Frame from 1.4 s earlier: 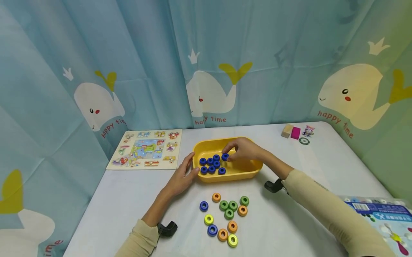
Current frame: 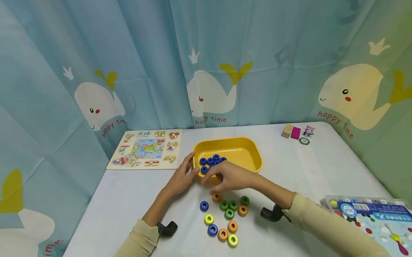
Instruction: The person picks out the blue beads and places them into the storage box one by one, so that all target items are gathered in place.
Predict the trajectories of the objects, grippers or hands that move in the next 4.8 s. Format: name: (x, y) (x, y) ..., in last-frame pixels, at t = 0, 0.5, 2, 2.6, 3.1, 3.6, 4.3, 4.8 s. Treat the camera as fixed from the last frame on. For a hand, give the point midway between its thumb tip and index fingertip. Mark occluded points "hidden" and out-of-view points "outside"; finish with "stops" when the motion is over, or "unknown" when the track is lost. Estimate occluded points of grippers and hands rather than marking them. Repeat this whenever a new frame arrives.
blue ring bead: (204, 206) (204, 206) (230, 165) stops
right hand: (215, 188) (210, 207) (237, 166) (237, 169) (234, 166) (223, 220) (220, 231) (219, 232)

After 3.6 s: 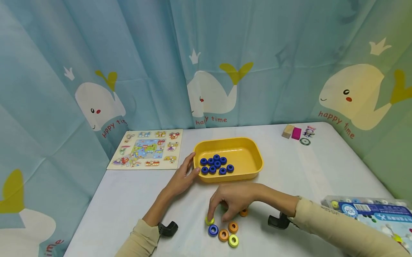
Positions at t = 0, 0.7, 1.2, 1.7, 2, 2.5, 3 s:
blue ring bead: (213, 230) (213, 230) (213, 229) (214, 204) (224, 169) (232, 157) (232, 159)
right hand: (223, 220) (220, 231) (220, 233) (221, 205) (231, 172) (239, 158) (239, 161)

